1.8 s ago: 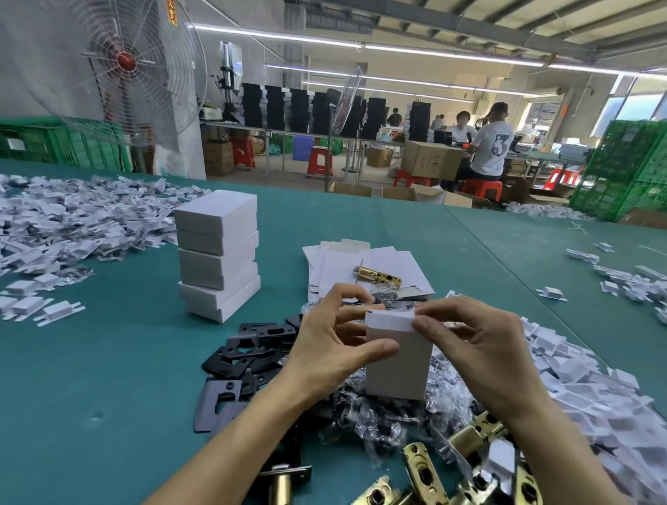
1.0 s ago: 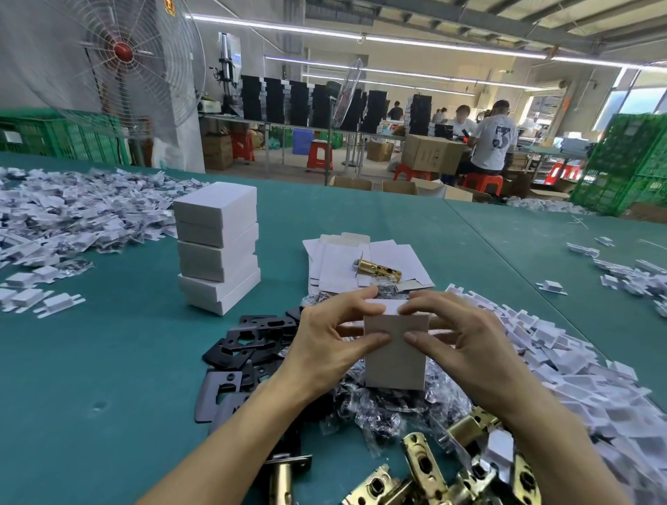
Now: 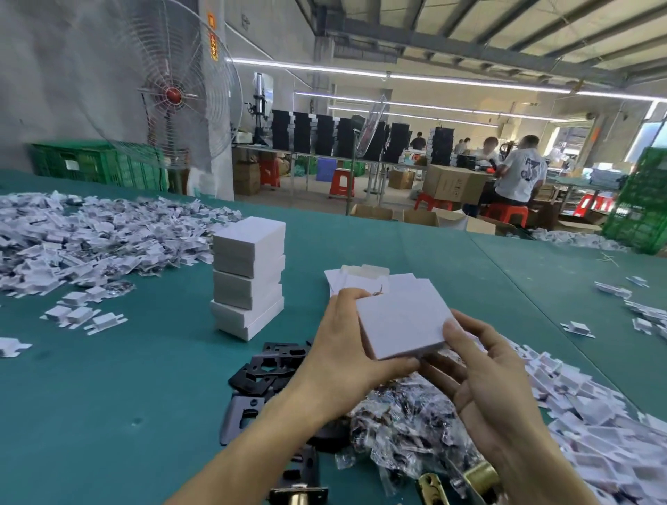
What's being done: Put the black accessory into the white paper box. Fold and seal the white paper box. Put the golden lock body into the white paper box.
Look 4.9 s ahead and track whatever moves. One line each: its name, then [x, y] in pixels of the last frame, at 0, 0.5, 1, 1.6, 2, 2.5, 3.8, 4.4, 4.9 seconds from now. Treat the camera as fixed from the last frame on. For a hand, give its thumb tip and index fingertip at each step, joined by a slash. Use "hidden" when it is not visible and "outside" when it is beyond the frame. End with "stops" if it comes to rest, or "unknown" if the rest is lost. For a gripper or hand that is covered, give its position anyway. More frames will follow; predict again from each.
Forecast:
white paper box: [404, 321] [255, 205] [255, 216] [247, 220] stops
white paper box: [362, 280] [362, 280] [362, 280] [362, 280] [352, 286] [359, 284] [364, 320] [389, 349] [400, 365]
left hand: [416, 362]/[373, 295] [281, 210]/[211, 208] [271, 223]/[219, 210] [356, 331]/[351, 322] [345, 345]/[340, 345] [347, 352]/[329, 342] [405, 331]/[351, 278] [393, 355]/[416, 336] [414, 320]/[370, 266]
right hand: [445, 327]/[438, 313] [412, 350]/[400, 331] [404, 360]/[396, 353] [383, 344]/[378, 352] [342, 317]/[346, 306] [347, 304]/[354, 310] [373, 380]/[366, 379] [418, 325]/[419, 288] [424, 325]/[418, 308]

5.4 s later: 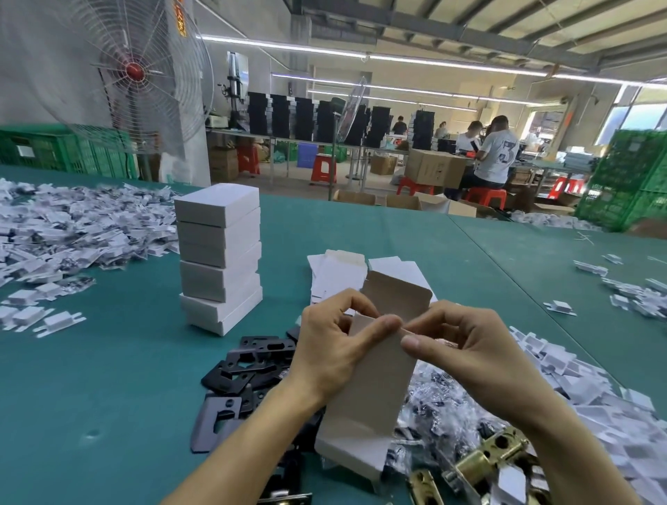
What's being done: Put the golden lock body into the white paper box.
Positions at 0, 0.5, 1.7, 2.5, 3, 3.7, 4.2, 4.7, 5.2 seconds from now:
white paper box: [375, 375] [388, 312] [392, 321] [384, 322] [376, 325] [371, 325] [387, 260] [322, 287] [335, 260]
left hand: [399, 318]/[378, 321] [418, 342]/[376, 272] [411, 359]/[384, 266] [424, 339]/[395, 275] [414, 326]/[391, 279] [414, 329]/[390, 281] [369, 255]/[370, 288] [363, 283]/[319, 253] [385, 298]/[329, 257]
right hand: [404, 341]/[401, 335] [399, 316]/[412, 296] [403, 303]/[403, 298] [410, 305]/[402, 291] [385, 317]/[386, 302] [397, 320]/[386, 302] [417, 292]/[449, 237] [374, 382]/[369, 357] [398, 410]/[404, 413]

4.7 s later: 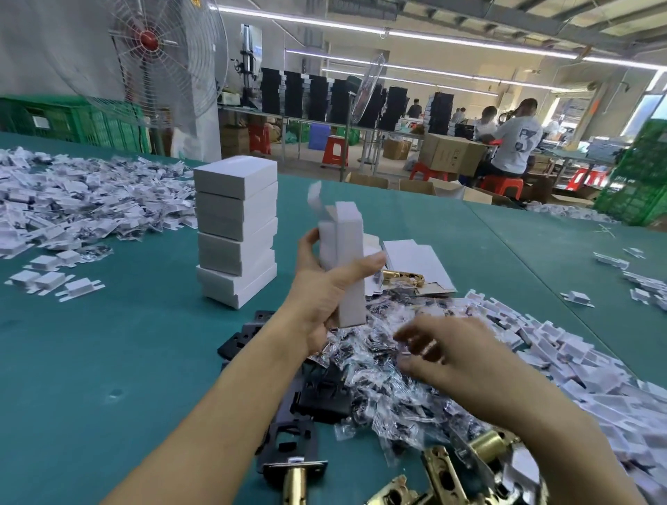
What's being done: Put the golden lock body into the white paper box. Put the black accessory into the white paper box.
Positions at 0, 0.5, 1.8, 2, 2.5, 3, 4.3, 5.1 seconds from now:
white paper box: [343, 262] [358, 234] [399, 331] [405, 323] [396, 292] [403, 283] [406, 274] [331, 221]
left hand: [386, 260]/[340, 229] [409, 276]/[350, 233] [429, 368]/[429, 288] [437, 359]/[428, 277] [404, 314]/[412, 281] [427, 312]/[425, 279] [413, 312]/[420, 280] [341, 247]/[327, 241]
right hand: [391, 360]/[386, 336] [413, 388]/[418, 392] [454, 272]/[463, 233] [433, 275]/[437, 248] [497, 321]/[477, 315] [541, 352]/[504, 322] [438, 245]/[431, 271] [320, 418]/[311, 368]

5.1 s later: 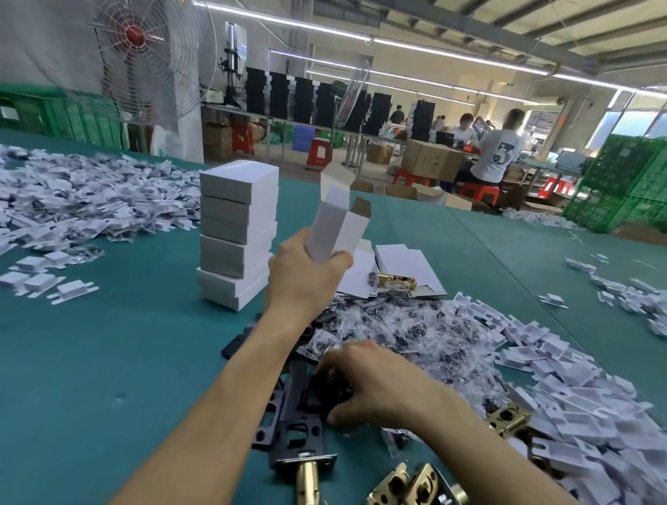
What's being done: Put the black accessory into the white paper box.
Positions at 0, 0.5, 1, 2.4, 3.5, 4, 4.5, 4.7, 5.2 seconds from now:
white paper box: [338, 227] [351, 234] [379, 274] [391, 269] [365, 271] [371, 273] [379, 285] [389, 297] [390, 298]
black strike plate: [329, 389] [403, 348] [470, 245] [418, 244] hidden hidden hidden hidden hidden
small clear bag of screws: hidden hidden hidden hidden hidden hidden [445, 293] [418, 272] [395, 272]
left hand: [346, 252]/[334, 246] [361, 259]/[351, 249] [373, 304]/[379, 288] [396, 290]/[399, 273] [379, 275]/[374, 268] [388, 281]/[385, 270] [388, 318]/[385, 295] [401, 327]/[404, 304] [406, 330]/[407, 309]
right hand: [326, 415]/[316, 368] [396, 353]/[399, 348] [472, 244]/[474, 223] [428, 243]/[424, 236] [386, 387]/[383, 361] [411, 419]/[388, 375] [437, 280]/[430, 267] [409, 269]/[407, 237] [410, 276]/[392, 275]

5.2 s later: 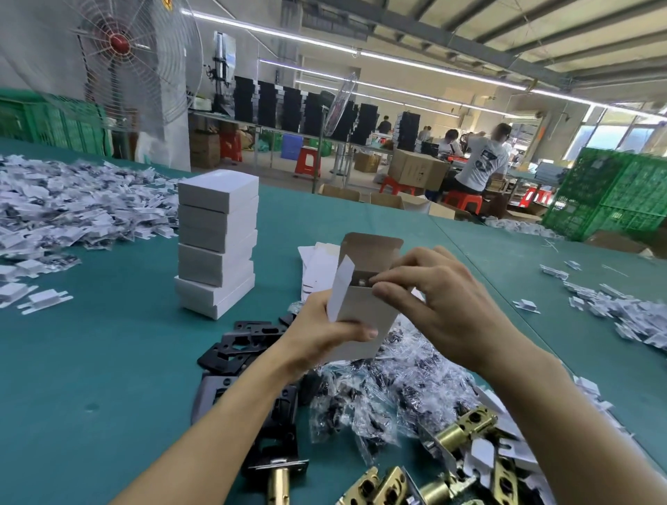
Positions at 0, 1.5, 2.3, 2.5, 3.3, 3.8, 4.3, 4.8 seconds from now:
white paper box: [363, 305] [381, 359] [382, 361] stops
left hand: [377, 336]/[379, 315] [392, 332]/[382, 315] [391, 337]/[364, 317] [390, 334]/[364, 309] [386, 344]/[378, 310] [381, 312]/[378, 308] [374, 317]/[380, 310] [381, 344]/[381, 314]
right hand: [377, 284]/[364, 283] [409, 329]/[387, 318] [411, 329]/[405, 317] [409, 334]/[404, 324] [411, 331]/[408, 333] [404, 328]/[400, 327] [409, 340]/[402, 322] [407, 342]/[403, 323]

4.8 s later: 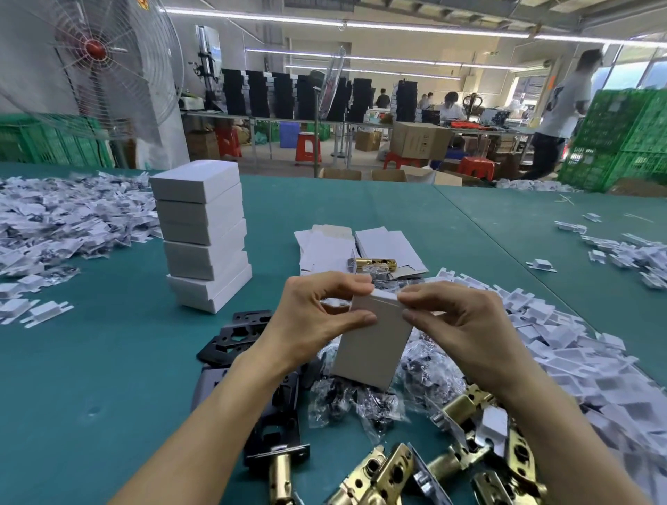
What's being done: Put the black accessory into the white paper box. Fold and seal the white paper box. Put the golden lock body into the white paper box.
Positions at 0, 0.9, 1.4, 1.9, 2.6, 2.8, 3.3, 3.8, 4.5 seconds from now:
white paper box: [373, 340] [369, 341] [392, 277] [269, 261] [265, 281] [259, 277] [254, 284] stops
flat white box blank: [328, 251] [328, 251] [328, 251] [328, 251] [328, 251] [328, 251] [334, 250] [343, 217] [385, 307]
left hand: [374, 319]/[372, 289] [386, 309]/[374, 286] [425, 314]/[367, 247] [294, 257]/[245, 275] [263, 300]/[262, 275] [267, 285]/[279, 273] [334, 271]/[306, 262] [303, 240]/[303, 250] [339, 312]/[331, 293]
right hand: [404, 315]/[396, 295] [390, 317]/[388, 306] [436, 282]/[437, 279] [400, 298]/[389, 283] [383, 319]/[373, 309] [372, 345]/[366, 340] [370, 348]/[366, 349] [374, 346]/[370, 346] [411, 302]/[431, 258]

